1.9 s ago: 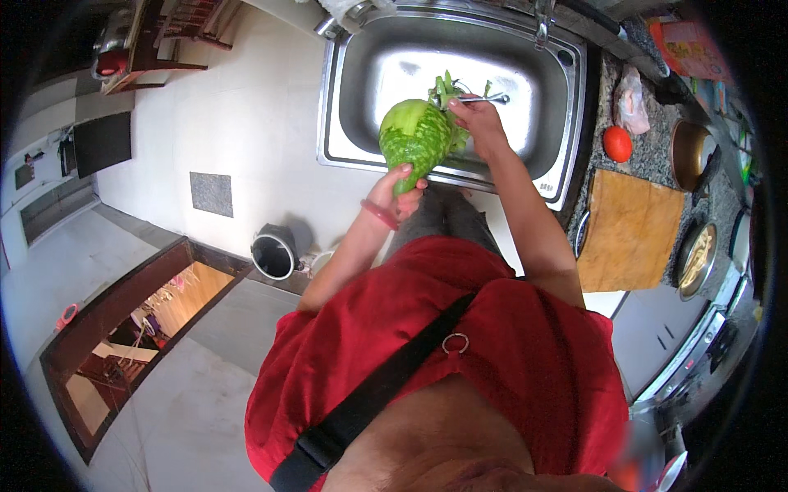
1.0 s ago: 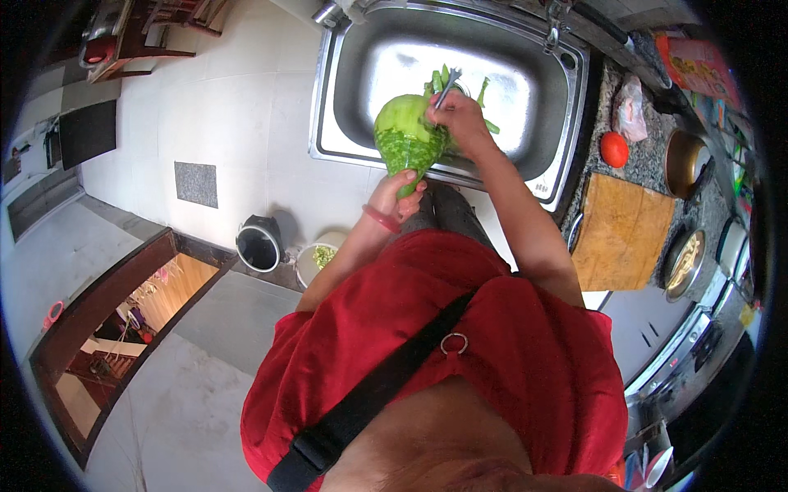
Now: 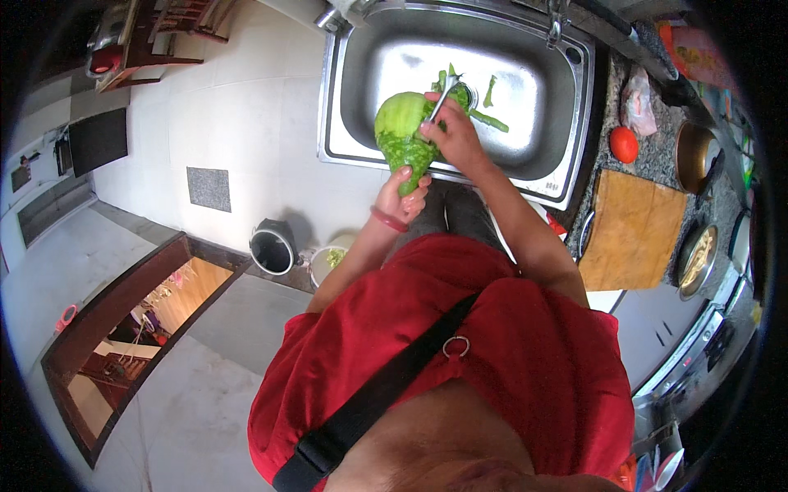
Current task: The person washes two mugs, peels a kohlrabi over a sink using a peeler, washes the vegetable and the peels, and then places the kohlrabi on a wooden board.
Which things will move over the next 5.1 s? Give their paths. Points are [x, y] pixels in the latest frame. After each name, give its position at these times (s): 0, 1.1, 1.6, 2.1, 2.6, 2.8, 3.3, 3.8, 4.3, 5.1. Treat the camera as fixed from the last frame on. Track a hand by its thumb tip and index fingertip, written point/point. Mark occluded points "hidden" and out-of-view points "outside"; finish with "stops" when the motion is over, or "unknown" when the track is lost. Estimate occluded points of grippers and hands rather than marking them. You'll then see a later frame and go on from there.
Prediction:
metal vegetable peeler: [440, 102] [451, 85] [448, 98] [469, 100] [484, 105] [483, 106] [439, 109] [498, 99] [496, 96] [474, 90]
left hand: [406, 168]/[419, 168] [407, 172]/[420, 169] [404, 178]/[420, 184] [398, 179]/[420, 175] [396, 174]/[426, 164] [385, 172]/[427, 165] [405, 158]/[431, 159] [403, 163]/[429, 156] [406, 149]/[432, 149] [401, 147]/[433, 148]
right hand: [429, 121]/[432, 111] [441, 95]/[442, 103] [435, 114]/[438, 114] [455, 107]/[453, 107] [460, 101]/[458, 98] [472, 109]/[465, 105] [429, 121]/[436, 124] [484, 95]/[481, 99] [473, 87]/[466, 97] [462, 100]/[459, 104]

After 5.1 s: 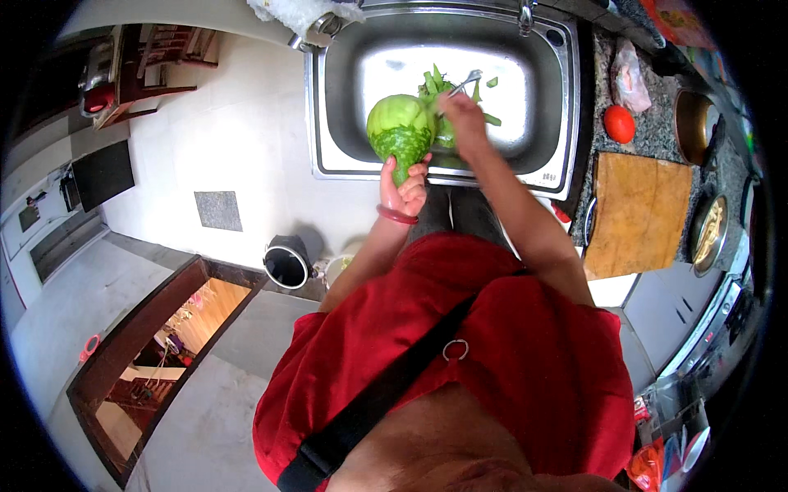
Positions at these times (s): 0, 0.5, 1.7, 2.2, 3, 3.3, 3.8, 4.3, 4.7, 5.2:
green pear-shaped gourd: [401, 129] [415, 135] [386, 161] [393, 166] [390, 156] [390, 162] [390, 157] [387, 157] [342, 168] [328, 153]
metal vegetable peeler: [457, 89] [470, 71] [444, 106] [417, 99] [416, 114] [401, 125] [410, 116] [405, 105] [375, 120] [352, 117]
left hand: [390, 157]/[424, 153] [396, 168]/[425, 167] [350, 141]/[386, 136] [349, 163]/[382, 156] [404, 181]/[365, 134] [403, 183]/[370, 135] [401, 175]/[375, 133] [389, 171]/[364, 134] [334, 181]/[316, 152] [347, 168]/[314, 139]
right hand: [446, 100]/[444, 105] [464, 72]/[454, 77] [438, 115]/[422, 113] [411, 105]/[406, 112] [407, 126]/[409, 130] [394, 146]/[402, 147] [395, 129]/[399, 134] [394, 117]/[390, 118] [358, 130]/[356, 128] [339, 129]/[340, 130]

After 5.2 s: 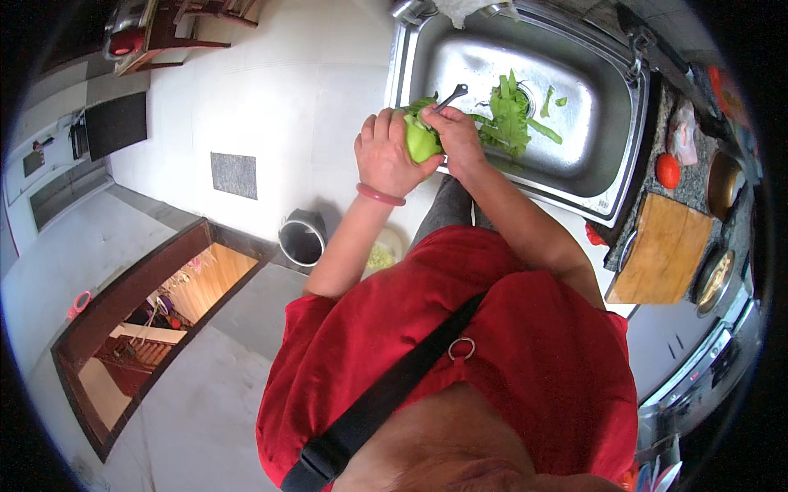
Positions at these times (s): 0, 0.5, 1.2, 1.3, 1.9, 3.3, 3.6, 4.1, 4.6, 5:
metal vegetable peeler: [442, 105] [448, 94] [445, 109] [449, 106] [440, 103] [509, 83] [464, 104] [450, 114] [439, 100] [443, 82]
left hand: [431, 155]/[406, 117] [428, 155]/[410, 125] [419, 148]/[407, 122] [419, 149]/[407, 123] [426, 148]/[407, 122] [413, 142]/[402, 119] [411, 140]/[399, 118] [411, 140]/[400, 118] [406, 139]/[394, 116] [397, 137]/[388, 116]
right hand: [427, 113]/[425, 114] [434, 98]/[434, 102] [431, 120]/[430, 125] [442, 113]/[443, 119] [426, 122]/[426, 129] [488, 82]/[488, 86] [451, 114]/[450, 118] [434, 127]/[433, 131] [431, 101]/[430, 109] [437, 87]/[434, 92]

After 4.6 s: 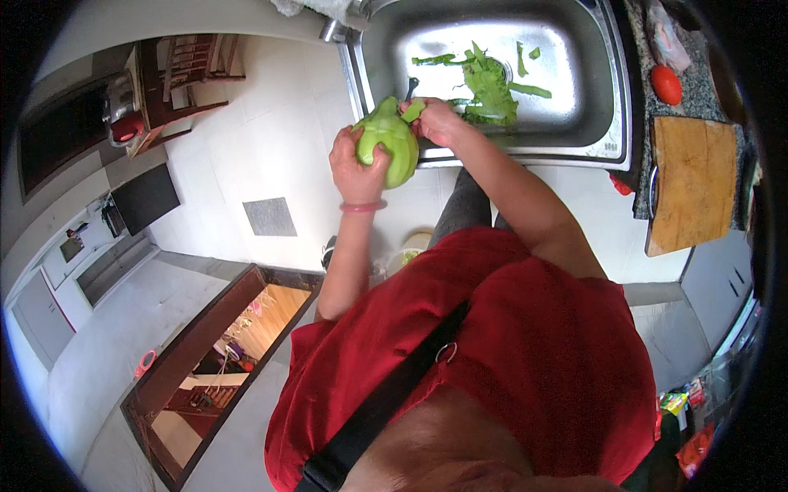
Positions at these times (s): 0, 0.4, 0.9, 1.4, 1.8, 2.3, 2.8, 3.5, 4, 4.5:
metal vegetable peeler: [408, 98] [410, 79] [406, 76] [417, 81] [385, 92] [437, 84] [408, 103] [403, 91] [454, 57] [421, 75]
left hand: [379, 148]/[361, 131] [371, 149]/[356, 132] [350, 145]/[349, 132] [403, 160]/[357, 130] [404, 152]/[364, 131] [399, 153]/[362, 130] [398, 153]/[367, 128] [398, 153]/[357, 130] [396, 153]/[357, 133] [352, 140]/[359, 138]
right hand: [400, 102]/[403, 109] [406, 86]/[406, 91] [403, 75]/[399, 82] [404, 79]/[402, 86] [380, 112]/[387, 114] [425, 94]/[429, 99] [397, 116]/[398, 121] [396, 101]/[401, 107] [435, 60]/[438, 65] [405, 74]/[406, 82]

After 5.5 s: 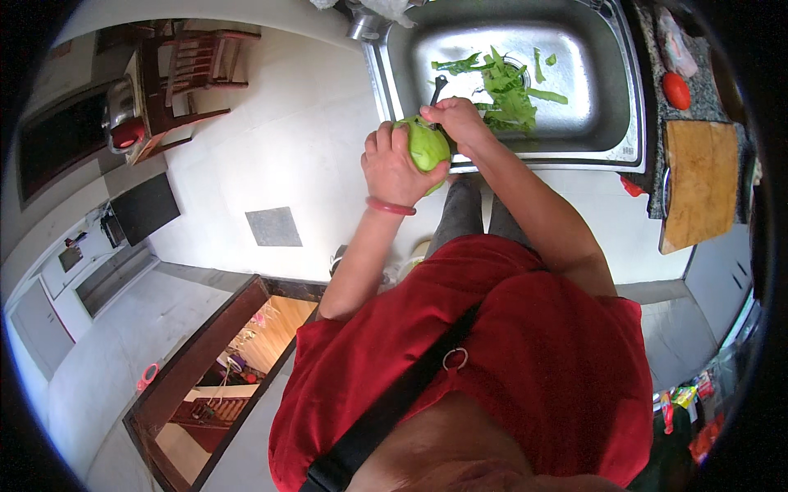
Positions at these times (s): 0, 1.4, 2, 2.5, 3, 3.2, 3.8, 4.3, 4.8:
metal vegetable peeler: [433, 101] [465, 91] [437, 85] [455, 83] [442, 110] [447, 103] [511, 72] [434, 101] [510, 86]
left hand: [439, 162]/[407, 130] [435, 159]/[404, 129] [404, 146]/[388, 130] [440, 164]/[406, 121] [439, 163]/[414, 122] [440, 160]/[416, 123] [437, 162]/[415, 124] [440, 161]/[407, 122] [435, 160]/[405, 122]
right hand: [422, 109]/[424, 117] [455, 96]/[453, 99] [432, 87]/[429, 90] [445, 82]/[447, 86] [430, 123]/[430, 129] [434, 116]/[434, 121] [490, 77]/[492, 83] [425, 114]/[427, 122] [489, 94]/[487, 96]

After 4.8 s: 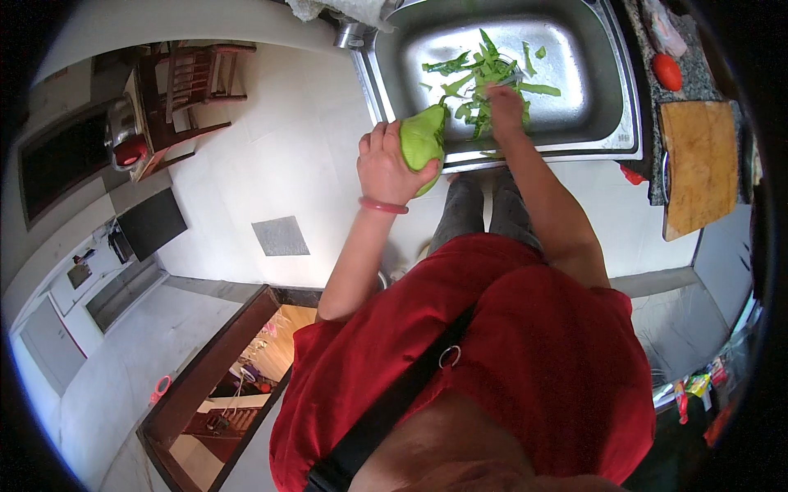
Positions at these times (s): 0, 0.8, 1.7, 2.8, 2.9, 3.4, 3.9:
metal vegetable peeler: [504, 82] [469, 66] [457, 88] [444, 86] [447, 102] [435, 102] [457, 78]
right hand: [483, 91]/[482, 94] [444, 77]/[444, 80] [451, 95]/[453, 98] [442, 101]/[441, 101] [458, 101]/[458, 102] [432, 115]/[435, 118] [448, 95]/[447, 96]

